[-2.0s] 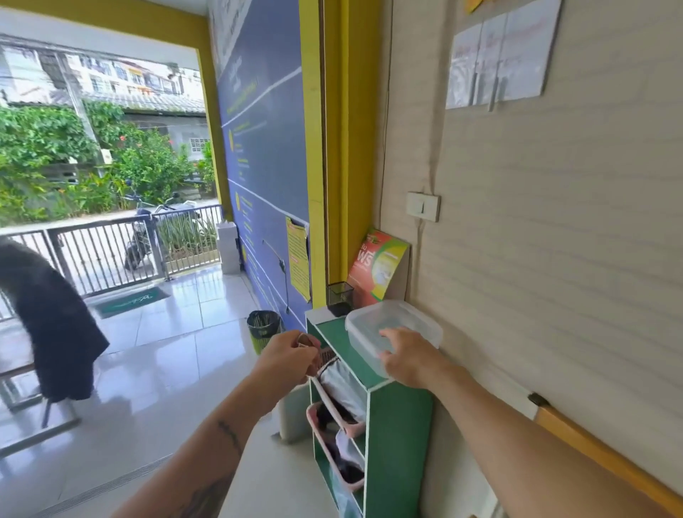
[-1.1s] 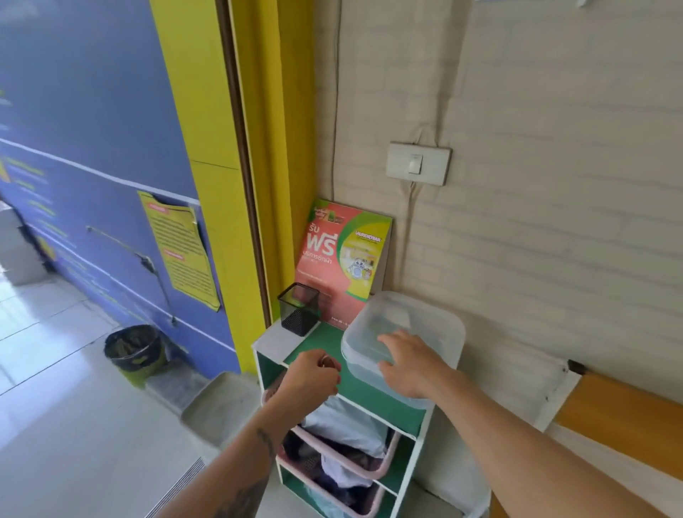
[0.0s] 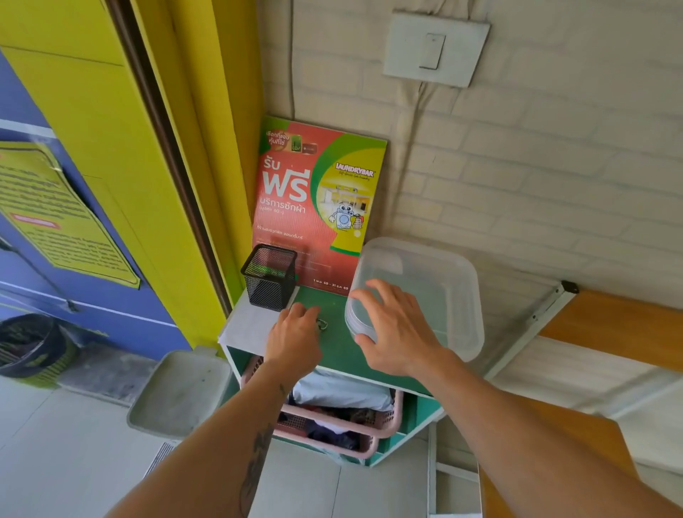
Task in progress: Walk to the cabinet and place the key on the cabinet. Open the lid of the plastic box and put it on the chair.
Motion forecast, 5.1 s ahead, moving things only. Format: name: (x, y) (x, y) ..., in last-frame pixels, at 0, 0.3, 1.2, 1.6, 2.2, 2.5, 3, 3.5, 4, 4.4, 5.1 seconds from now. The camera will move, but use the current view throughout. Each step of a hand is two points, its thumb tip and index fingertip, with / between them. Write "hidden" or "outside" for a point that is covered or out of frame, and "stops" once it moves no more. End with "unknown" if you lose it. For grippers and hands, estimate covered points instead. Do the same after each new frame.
bunch of metal keys: (321, 325) (318, 322) (307, 329) stops
clear plastic lid: (417, 296) (417, 296) (415, 295) (414, 292) (422, 284) (425, 283) (422, 296) (414, 293) (431, 285) (515, 309) (643, 464)
left hand: (315, 332)/(316, 309) (321, 328)/(323, 315) (348, 325)/(350, 317) (349, 327)/(350, 319) (346, 326)/(348, 319) (339, 290)/(347, 279) (372, 275)/(367, 256) (374, 277)/(371, 254) (386, 279)/(377, 243) (466, 299)/(463, 252) (607, 447)/(594, 404)
right hand: (360, 337)/(357, 296) (360, 337)/(359, 294) (363, 340)/(366, 291) (362, 338)/(364, 287) (376, 306)/(374, 263) (380, 307)/(378, 273) (381, 328)/(382, 288) (459, 300)/(475, 283) (474, 297)/(492, 274) (563, 332)/(585, 305) outside

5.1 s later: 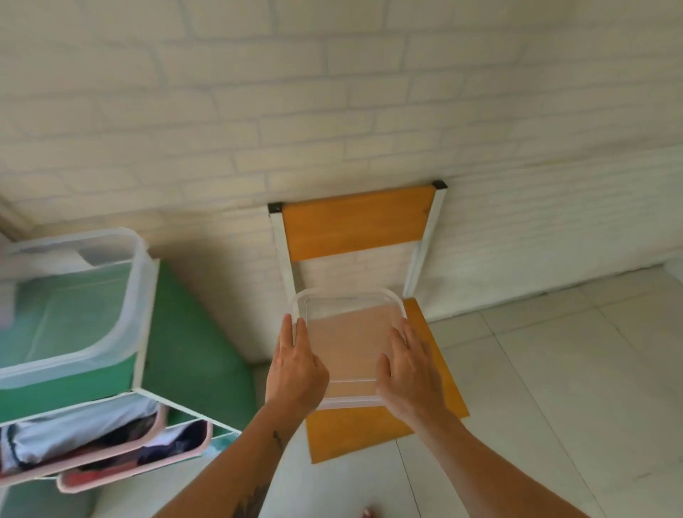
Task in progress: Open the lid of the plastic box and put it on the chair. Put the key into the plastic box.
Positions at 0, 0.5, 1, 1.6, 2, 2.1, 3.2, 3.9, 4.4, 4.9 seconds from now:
bunch of metal keys: outside outside outside outside outside outside outside outside (5, 283) (86, 322)
clear plastic lid: (350, 346) (355, 363) (358, 361) (352, 359) stops
left hand: (308, 351)/(301, 315) (332, 368)/(323, 343) (334, 373)/(328, 350) (292, 344)/(307, 330) (157, 343)/(183, 325) (107, 346)/(137, 326) outside outside outside/(13, 271) (19, 309)/(48, 275)
right hand: (384, 351)/(393, 325) (377, 371)/(383, 351) (379, 374)/(384, 352) (362, 344)/(359, 320) (250, 318)/(252, 283) (208, 315)/(212, 278) (97, 297)/(116, 264) (113, 307)/(107, 257) (114, 316)/(107, 260) (106, 319)/(107, 260)

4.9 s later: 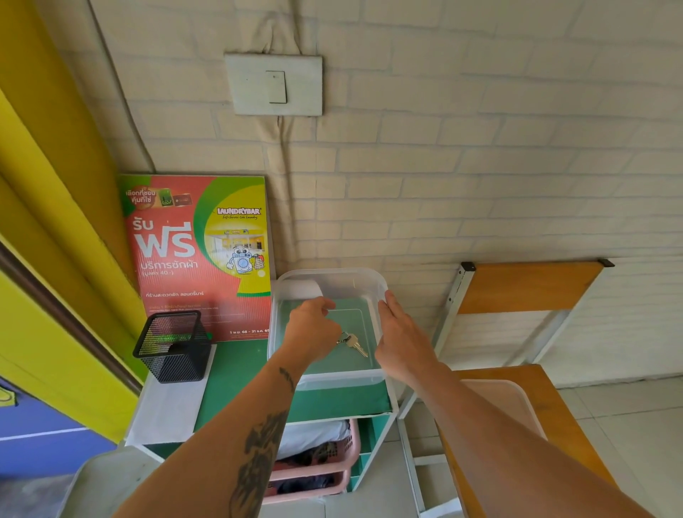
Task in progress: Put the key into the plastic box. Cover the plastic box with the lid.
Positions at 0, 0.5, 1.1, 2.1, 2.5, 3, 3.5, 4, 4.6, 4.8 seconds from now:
clear plastic lid: (504, 411) (504, 411) (504, 411) (506, 420) (507, 420) (555, 384) (523, 311) (366, 308) (335, 316) (334, 317)
left hand: (325, 326)/(333, 302) (317, 317)/(333, 307) (476, 360)/(493, 349) (495, 437)/(474, 412) (491, 438)/(476, 413) (532, 401)/(518, 373) (499, 337)/(474, 298) (330, 329)/(317, 292) (300, 345)/(286, 312) (302, 346)/(286, 314)
right hand: (379, 345)/(380, 296) (394, 326)/(396, 292) (539, 378)/(530, 348) (539, 437)/(533, 419) (531, 439)/(532, 425) (598, 408)/(596, 386) (580, 336)/(570, 304) (415, 327)/(418, 296) (374, 337)/(380, 310) (372, 334)/(380, 304)

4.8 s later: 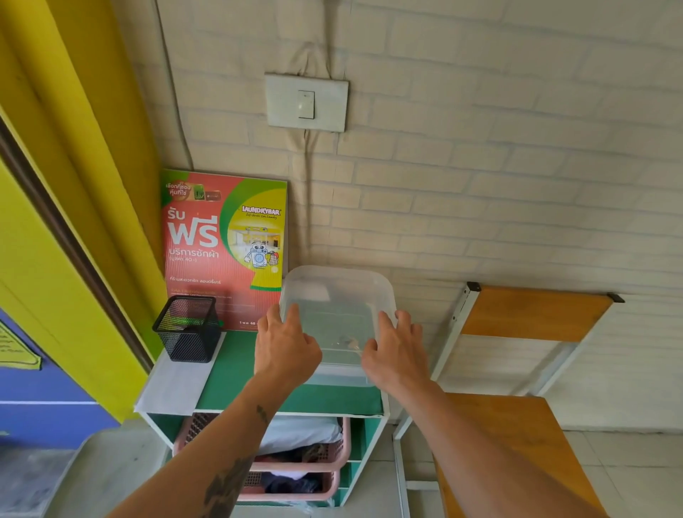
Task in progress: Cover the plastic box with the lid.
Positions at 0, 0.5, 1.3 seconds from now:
left hand: (304, 339)/(293, 309) (323, 312)/(316, 281) (329, 314)/(314, 279)
right hand: (371, 336)/(381, 310) (370, 325)/(380, 293) (353, 318)/(374, 284)

